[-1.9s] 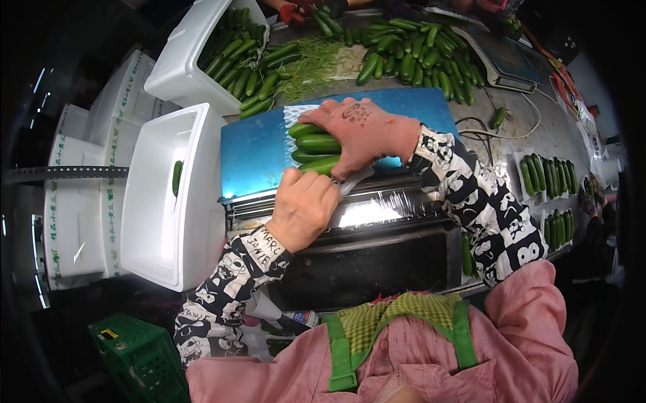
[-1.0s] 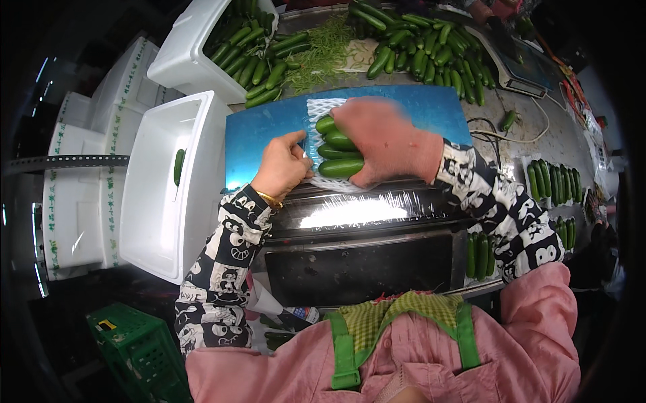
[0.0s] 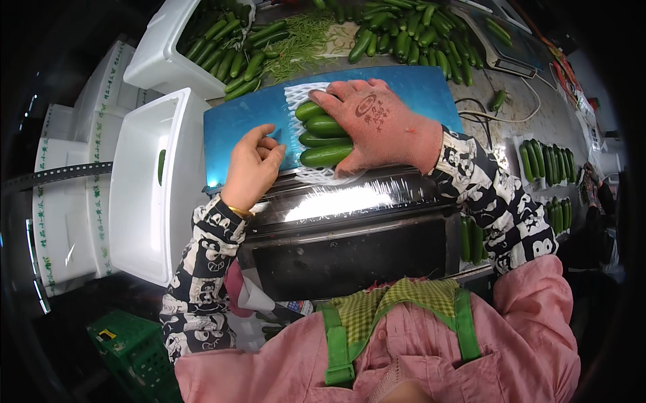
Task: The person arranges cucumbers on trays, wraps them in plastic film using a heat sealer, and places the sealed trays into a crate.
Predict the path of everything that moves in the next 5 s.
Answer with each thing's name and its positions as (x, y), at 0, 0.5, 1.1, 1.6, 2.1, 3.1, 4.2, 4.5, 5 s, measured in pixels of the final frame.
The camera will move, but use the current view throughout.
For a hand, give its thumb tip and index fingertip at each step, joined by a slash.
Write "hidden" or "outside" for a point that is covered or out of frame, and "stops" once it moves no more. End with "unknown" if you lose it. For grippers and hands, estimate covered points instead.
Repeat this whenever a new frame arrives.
tray of cucumbers with white foam net: (325, 133) (327, 131) (347, 133) (347, 133) (337, 126) (344, 150) (368, 298) (374, 307) (369, 271)
clear plastic film sheet: hidden hidden (356, 198) (371, 244) (338, 129) (344, 146) (373, 301) (384, 314) (375, 268)
left hand: (282, 148)/(273, 130) (298, 159)/(291, 156) (266, 209)/(271, 200) (195, 226)/(201, 218) (278, 110)/(279, 92) (282, 123)/(282, 111) (377, 316)/(378, 275) (396, 319)/(398, 282) (381, 292)/(354, 257)
right hand: (345, 166)/(319, 94) (348, 164)/(329, 86) (447, 180)/(437, 178) (495, 246)/(492, 253) (385, 106)/(384, 89) (392, 119)/(388, 126) (388, 260)/(376, 249) (381, 266)/(371, 247) (384, 305)/(410, 240)

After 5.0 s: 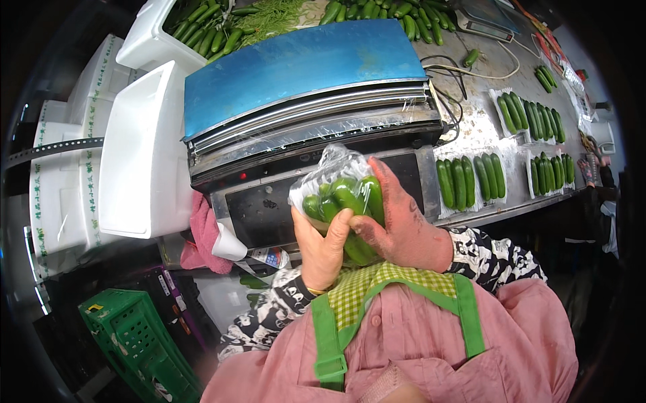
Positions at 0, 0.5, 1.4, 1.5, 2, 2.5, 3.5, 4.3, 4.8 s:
tray of cucumbers with white foam net: (341, 207) (344, 218) (340, 201) (345, 198) (351, 222) (289, 291) (281, 343) (286, 332) (284, 339)
clear plastic film sheet: (338, 186) (332, 198) (335, 187) (339, 182) (337, 220) (277, 293) hidden hidden hidden
left hand: (345, 209)/(318, 181) (350, 213)/(324, 186) (338, 192)/(320, 179) (336, 186)/(326, 174) (304, 231)/(295, 217) (287, 316)/(267, 293) (283, 341)/(279, 334) (302, 353)/(294, 344) (304, 352)/(296, 346)
right hand: (351, 225)/(373, 158) (332, 200)/(323, 159) (344, 198)/(349, 168) (348, 189)/(352, 167) (355, 222)/(346, 192) (291, 290)/(276, 273) (272, 350)/(267, 337) (287, 337)/(278, 321) (288, 339)/(277, 329)

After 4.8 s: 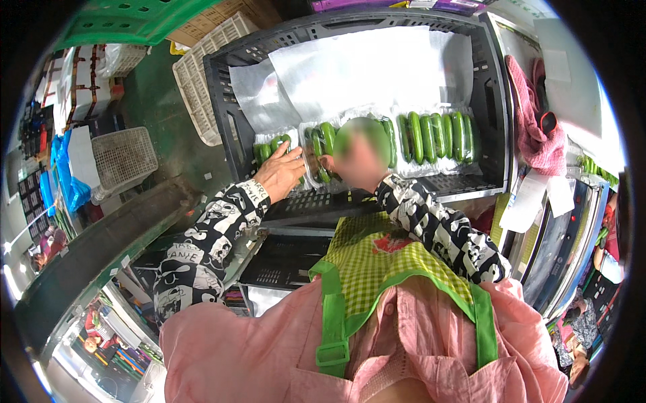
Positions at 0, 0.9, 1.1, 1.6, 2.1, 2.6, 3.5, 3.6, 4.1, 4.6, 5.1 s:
left hand: (295, 180)/(306, 166) (344, 149)/(343, 132) (342, 151)/(342, 135) (340, 149)/(339, 121) (337, 150)/(336, 115) (342, 151)/(344, 119) (289, 154)/(275, 130) (289, 155)/(276, 131) (286, 152)/(276, 130) (277, 149)/(269, 128) (391, 71)/(389, 47)
right hand: (325, 157)/(340, 138) (343, 157)/(346, 147) (349, 157)/(348, 146) (354, 170)/(344, 129) (361, 169)/(345, 129) (362, 169)/(347, 146) (355, 151)/(358, 137) (355, 156)/(357, 137) (337, 185)/(314, 156) (389, 161)/(387, 121) (486, 279)/(497, 268)

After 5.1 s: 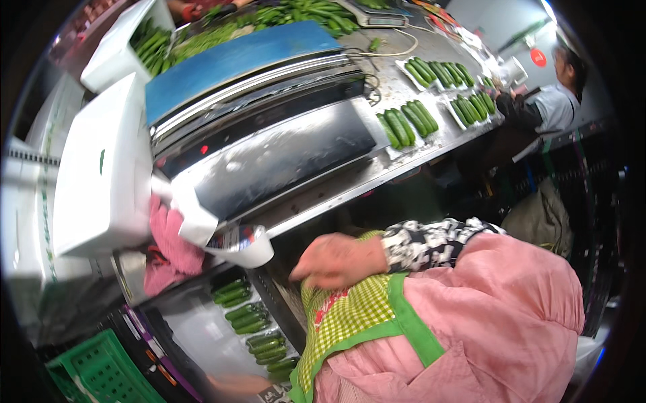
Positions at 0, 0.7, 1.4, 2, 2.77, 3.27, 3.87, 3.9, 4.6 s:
tray of cucumbers with white foam net: (420, 118) (420, 118) (429, 112) (415, 127) (429, 97) (331, 32) (258, 58) (260, 50) (265, 31)
green cucumber: hidden (433, 107) (440, 111) (463, 124) (462, 96) (375, 14) (291, 30) (290, 31) (305, 20)
green cucumber: hidden hidden (426, 113) (426, 113) (425, 97) (321, 29) (251, 59) stops
green cucumber: hidden hidden (427, 115) (427, 115) (425, 105) (324, 39) (255, 71) stops
left hand: (219, 372)/(206, 373) (399, 92)/(396, 87) (406, 114)/(403, 108) (388, 113)/(388, 105) (399, 90)/(399, 80) (284, 40)/(280, 32) (220, 82)/(214, 71) (221, 76)/(213, 65) (257, 69)/(250, 40)
right hand: (315, 284)/(301, 273) (425, 149)/(425, 148) (436, 137)/(439, 129) (452, 145)/(444, 139) (448, 112)/(450, 116) (364, 35)/(368, 36) (295, 48)/(300, 50) (295, 48)/(300, 49) (309, 37)/(302, 32)

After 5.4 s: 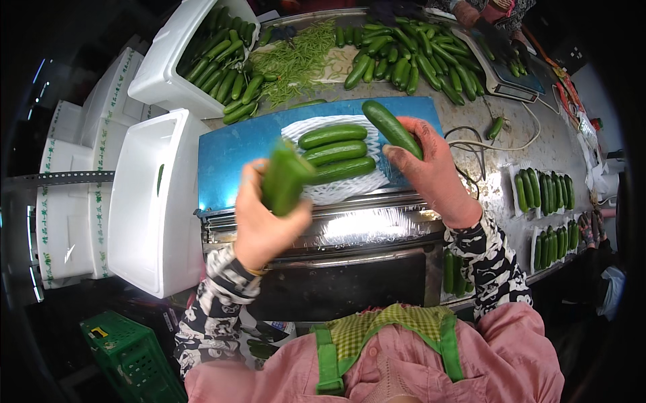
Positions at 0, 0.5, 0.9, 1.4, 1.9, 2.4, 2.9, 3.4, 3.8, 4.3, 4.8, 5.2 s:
green cucumber: (392, 129) (372, 107) (362, 99) (318, 128) (323, 130) (328, 132) (336, 134) (336, 134) (336, 134) (336, 134) (336, 134) hidden
green cucumber: (279, 171) (273, 118) (294, 117) (234, 121) (297, 113) (322, 120) (305, 127) (297, 105) (296, 108) (327, 140) (333, 143) (333, 143)
green cucumber: (291, 181) (286, 120) (307, 124) (247, 124) (314, 129) (337, 138) (393, 135) (343, 150) (335, 163) stops
green cucumber: (332, 136) (332, 136) (332, 126) (278, 116) (352, 111) (407, 156) (448, 163) (410, 175) (387, 156) (414, 134) (393, 139) (381, 171)
left hand: (305, 197)/(285, 170) (298, 142)/(281, 128) (313, 148)/(287, 119) (266, 143)/(238, 125) (324, 150)/(290, 114) (339, 167)/(306, 116) (301, 148)/(304, 125) (285, 125)/(281, 107) (283, 127)/(279, 110) (311, 154)/(310, 132) (308, 150)/(303, 131) (340, 203)/(337, 191)
right hand: (387, 151)/(392, 128) (368, 121)/(379, 118) (358, 116)/(365, 103) (334, 143)/(326, 116) (339, 115)/(346, 84) (362, 109)/(360, 109) (420, 118)/(416, 128) (373, 134)/(372, 139) (357, 167)/(367, 148) (387, 144)/(391, 117) (419, 101)/(403, 97) (406, 159)/(406, 144)

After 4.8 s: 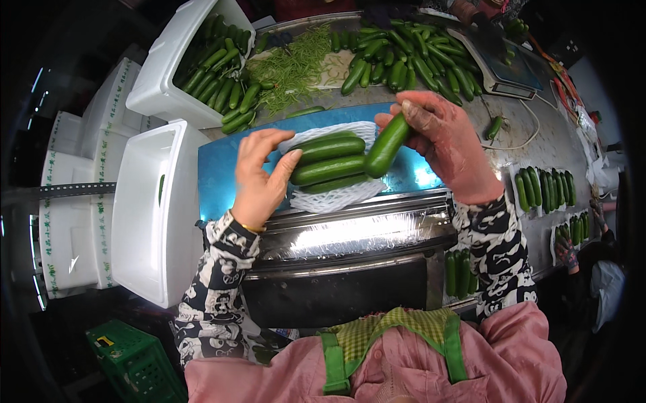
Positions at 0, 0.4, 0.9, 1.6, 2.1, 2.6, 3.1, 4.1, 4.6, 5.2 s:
clear plastic film sheet: hidden hidden hidden hidden hidden (344, 234) (330, 233) (325, 141) (329, 172) (330, 170)
green cucumber: (389, 144) (377, 178) (346, 194) (328, 195) (336, 189) (336, 189) (336, 189) (336, 189) (335, 201) (334, 195)
left hand: (302, 157)/(296, 138) (337, 209)/(334, 198) (333, 219)/(339, 209) (335, 222)/(336, 216) (326, 229)/(330, 215) (250, 243)/(248, 243) (250, 236)/(251, 231) (274, 119)/(259, 94) (266, 151)/(262, 143) (281, 152)/(277, 160)
right hand: (414, 102)/(398, 99) (403, 164)/(402, 147) (373, 203)/(361, 178) (358, 203)/(351, 191) (395, 191)/(377, 174) (442, 212)/(430, 206) (418, 209)/(413, 208) (376, 110)/(371, 103) (383, 150)/(382, 140) (379, 142)/(377, 145)

